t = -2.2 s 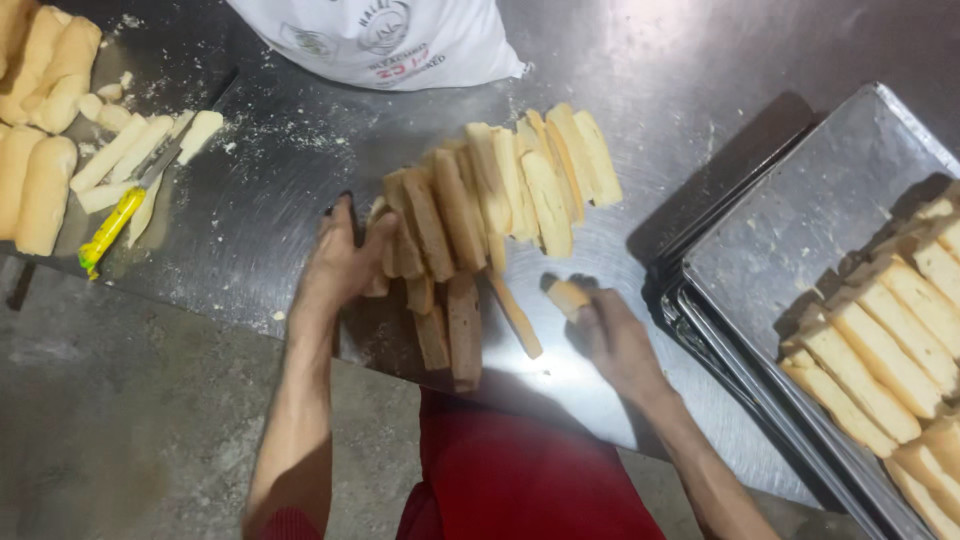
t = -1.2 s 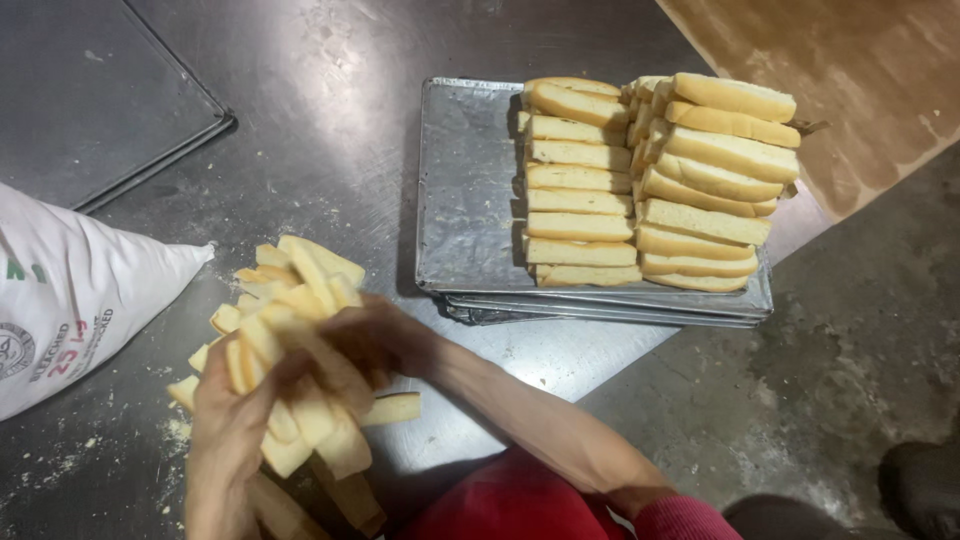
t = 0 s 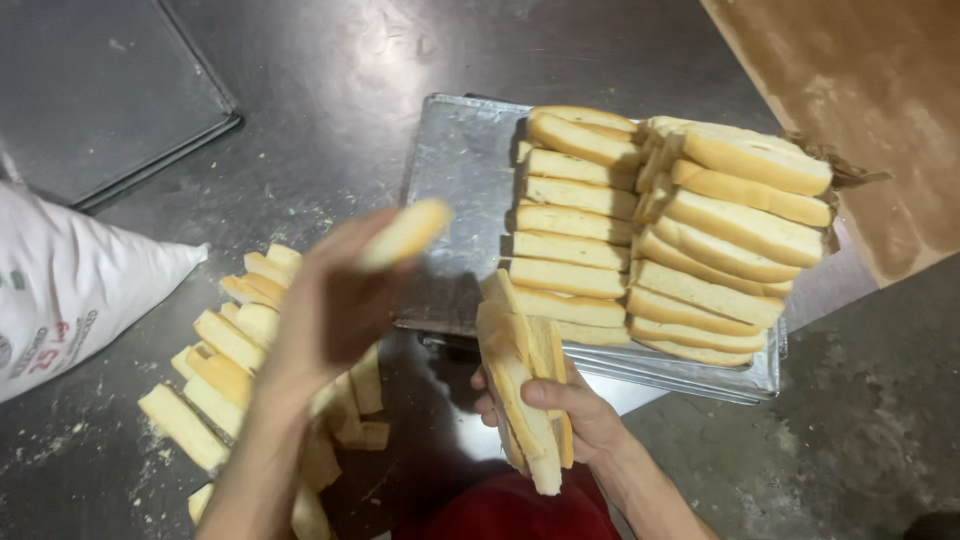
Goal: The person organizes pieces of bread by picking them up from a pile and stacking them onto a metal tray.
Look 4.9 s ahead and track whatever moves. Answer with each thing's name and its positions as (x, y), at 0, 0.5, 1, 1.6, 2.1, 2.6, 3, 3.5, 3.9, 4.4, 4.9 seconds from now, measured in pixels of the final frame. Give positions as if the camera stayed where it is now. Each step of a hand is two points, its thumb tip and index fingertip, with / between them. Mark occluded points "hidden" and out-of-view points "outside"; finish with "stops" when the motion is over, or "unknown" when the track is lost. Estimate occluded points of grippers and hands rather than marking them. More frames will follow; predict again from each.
bunch of bread slices: (525, 382) (578, 360) (585, 323) (595, 356) (611, 323) (601, 327) (704, 313) (672, 398) (624, 384) (580, 356) (573, 349)
long bread slice: (402, 237) (596, 156) (585, 184) stops
long bread slice: hidden hidden (524, 280) (595, 209) (587, 211) stops
long bread slice: hidden hidden hidden hidden (573, 329) (515, 274) (456, 208) (568, 247) (583, 252) stops
left hand: (406, 282)/(407, 236) (604, 179)/(634, 142) (544, 292)/(547, 257) (587, 206)/(633, 180) (599, 326)/(588, 260) (507, 305)/(503, 258) (454, 218)/(454, 205) (545, 262)/(551, 226) (567, 256)/(574, 216) (574, 242)/(529, 176) (562, 212)/(520, 167)
right hand: (528, 385)/(491, 344) (583, 362)/(547, 325) (573, 314)/(555, 290) (592, 354)/(568, 323) (605, 325)/(580, 289) (608, 324)/(594, 290) (696, 360)/(661, 296) (668, 416)/(640, 362) (612, 415)/(604, 357) (570, 385)/(563, 329) (560, 375)/(542, 336)

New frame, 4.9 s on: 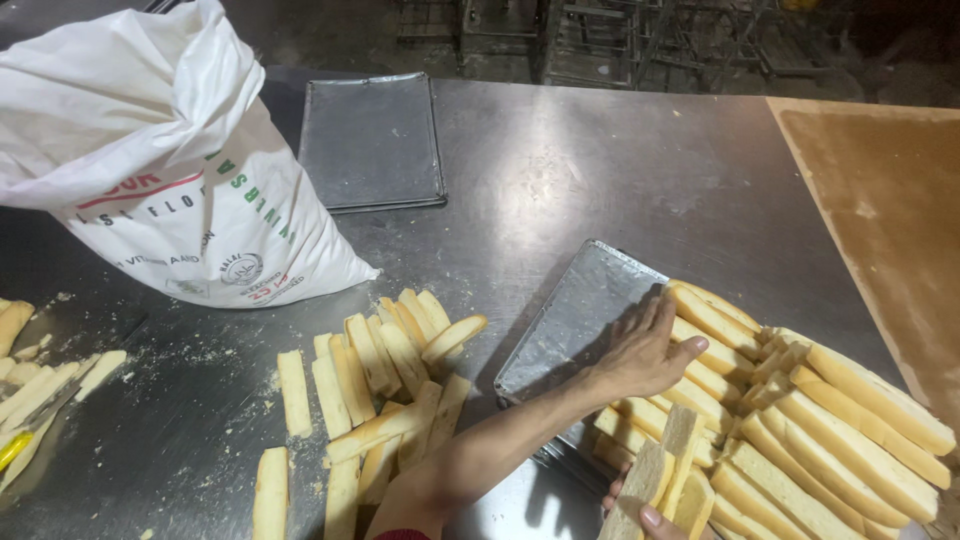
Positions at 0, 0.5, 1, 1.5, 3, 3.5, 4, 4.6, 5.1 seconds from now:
bunch of bread slices: (665, 483) (708, 466) outside (735, 537) hidden hidden hidden hidden hidden
golden bread slice: hidden hidden hidden hidden (771, 538) (708, 420) (701, 412) (730, 437) (730, 437)
left hand: (699, 335)/(665, 289) (673, 498)/(681, 456) (734, 426)/(746, 392) (746, 473)/(746, 413) (715, 472)/(714, 410) (707, 443)/(725, 409) (648, 398)/(669, 366) (385, 466)/(367, 431) (310, 475)/(307, 449)
right hand: (645, 503)/(633, 458) (686, 469)/(674, 444) outside/(704, 513) outside/(699, 534) (823, 532)/(797, 493) (809, 524)/(816, 491) (680, 460)/(718, 402) (444, 432)/(461, 420) (503, 435)/(504, 409)

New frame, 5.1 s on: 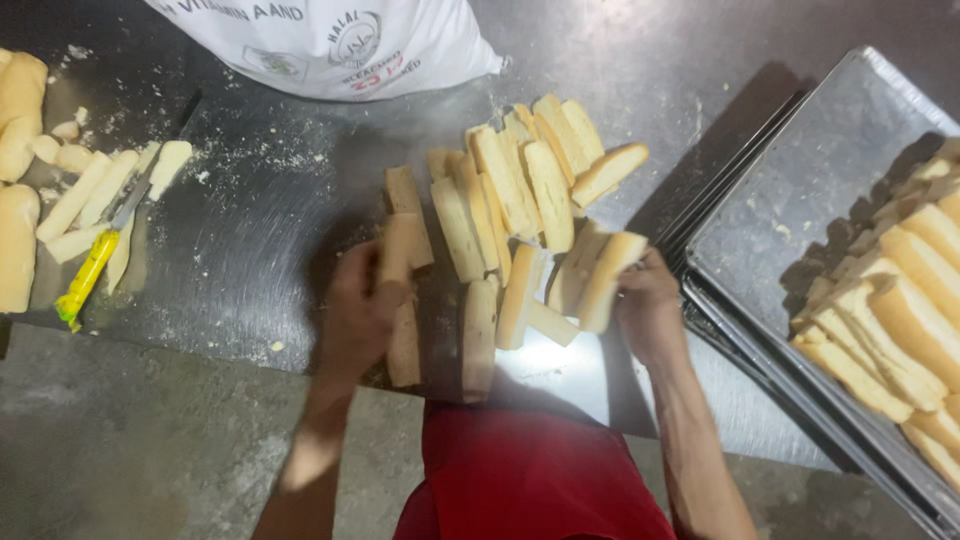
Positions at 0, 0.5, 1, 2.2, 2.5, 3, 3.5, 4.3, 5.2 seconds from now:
pair of bread slices: (396, 262) (399, 321) (413, 245) outside outside outside outside outside hidden
golden bread slice: (610, 280) (528, 279) (819, 378) outside outside outside outside outside outside
golden bread slice: (518, 295) (501, 304) (761, 354) outside stops
left hand: (398, 276)/(391, 248) (415, 351)/(391, 350) (400, 250)/(429, 223) outside/(945, 202) outside outside/(926, 230) outside/(956, 224) outside outside
right hand: (618, 279)/(621, 252) (494, 299)/(512, 273) (761, 376)/(763, 312) outside outside outside outside outside outside

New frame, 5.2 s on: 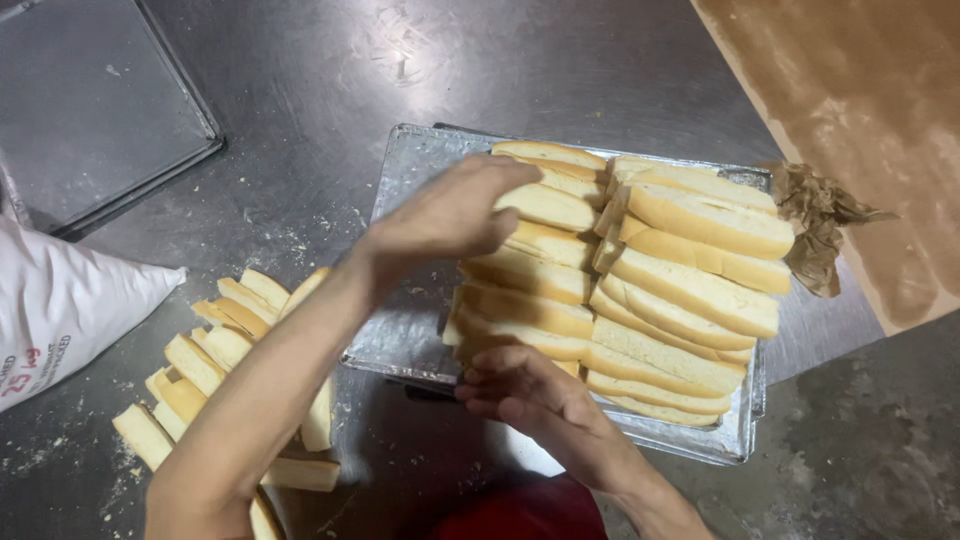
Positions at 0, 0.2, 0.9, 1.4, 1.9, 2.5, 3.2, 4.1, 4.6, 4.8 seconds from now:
bunch of bread slices: hidden hidden (291, 399) (367, 383) (339, 452) (325, 436) (658, 465) (620, 382) (599, 301) (584, 341)
long bread slice: hidden hidden hidden hidden (225, 396) (262, 455) (573, 120) (618, 136) (608, 114) (608, 114)
long bread slice: hidden hidden hidden hidden hidden hidden hidden hidden (505, 300) (559, 158)
left hand: (497, 214)/(530, 169) (508, 208)/(545, 188) (233, 526)/(174, 520) (211, 526)/(189, 511) (273, 418)/(188, 396) (281, 466)/(241, 422) (584, 120)/(598, 100) (596, 123)/(625, 116) (534, 296)/(542, 276) (505, 196)/(529, 171)
right hand: (505, 409)/(480, 368) (520, 412)/(494, 372) (292, 421)/(286, 361) (361, 404)/(357, 373) (343, 494)/(353, 435) (336, 426)/(328, 395) (667, 500)/(613, 408) (630, 403)/(579, 338) (602, 318)/(571, 289) (586, 350)/(563, 312)

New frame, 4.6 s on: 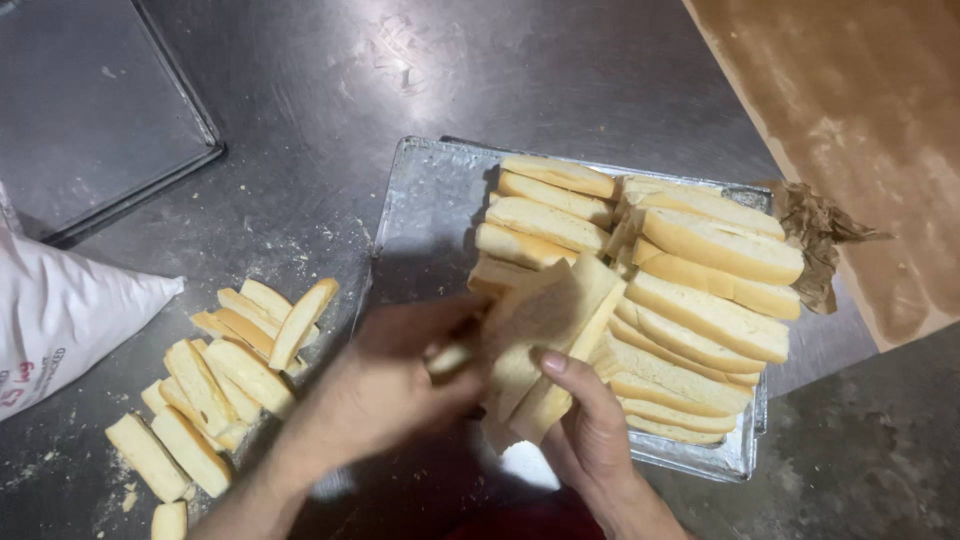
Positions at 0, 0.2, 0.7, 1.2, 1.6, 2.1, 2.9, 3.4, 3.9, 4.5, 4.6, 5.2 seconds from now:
bunch of bread slices: (552, 345) (538, 382) (545, 416) (545, 330) (549, 392) (556, 406) (554, 372) (581, 400) (569, 433) (563, 359) (560, 353) (537, 295)
long bread slice: (458, 357) (518, 207) (574, 195) (555, 186) stops
long bread slice: hidden hidden hidden hidden (532, 213) (553, 209) (545, 214) stops
long bread slice: hidden hidden hidden hidden hidden hidden hidden (575, 363) (532, 255) stops
left hand: (486, 351)/(493, 333) (467, 243)/(491, 217) (535, 191)/(571, 174) (518, 381)/(532, 298) (498, 211)/(512, 219) (537, 176)/(540, 161) (520, 360)/(528, 324) (538, 405)/(548, 355) (514, 257)/(517, 242) (537, 383)/(550, 315) (503, 411)/(539, 330) (502, 319)/(518, 250)
right hand: (552, 365)/(529, 330) (537, 394)/(522, 350) (540, 432)/(508, 379) (548, 350)/(533, 312) (531, 399)/(511, 363) (529, 417)/(515, 375) (566, 358)/(543, 315) (573, 369)/(558, 346) (532, 424)/(521, 377) (583, 358)/(555, 335) (580, 346)/(547, 331) (578, 446)/(554, 395)

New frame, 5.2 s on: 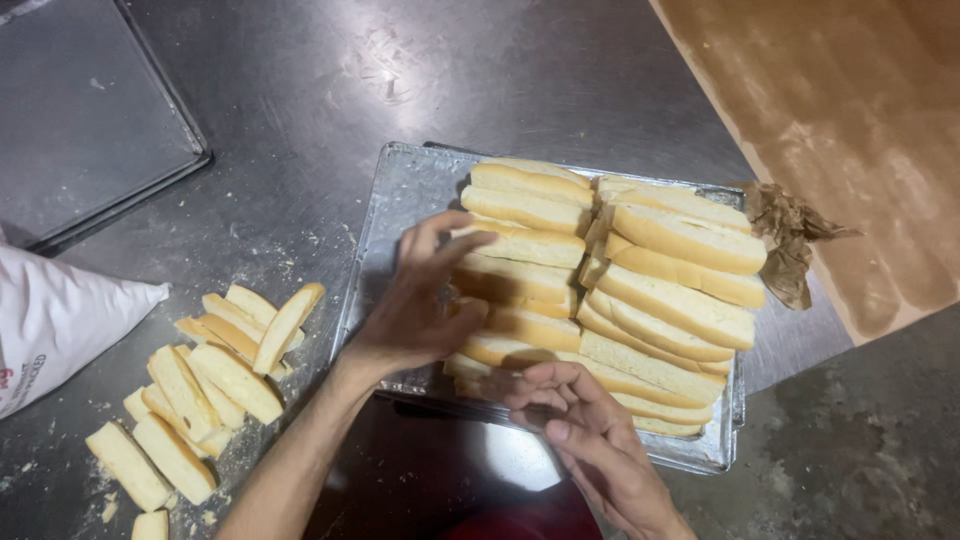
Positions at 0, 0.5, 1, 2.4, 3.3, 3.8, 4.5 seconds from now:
pair of bread slices: hidden hidden hidden (144, 479) (154, 427) (380, 324) (561, 209)
golden bread slices: hidden hidden hidden (297, 408) (532, 319) (567, 353) (784, 414)
left hand: (480, 306)/(494, 239) (444, 242)/(416, 199) (105, 478)/(118, 442) (180, 504)/(136, 503) (169, 460)/(135, 441) (379, 368)/(372, 310) (543, 239)/(550, 182)
right hand: (550, 425)/(529, 378) (497, 393)/(491, 332) (449, 233)/(484, 175) (288, 440)/(267, 395) (549, 358)/(532, 306) (567, 377)/(567, 310) (769, 390)/(772, 301)

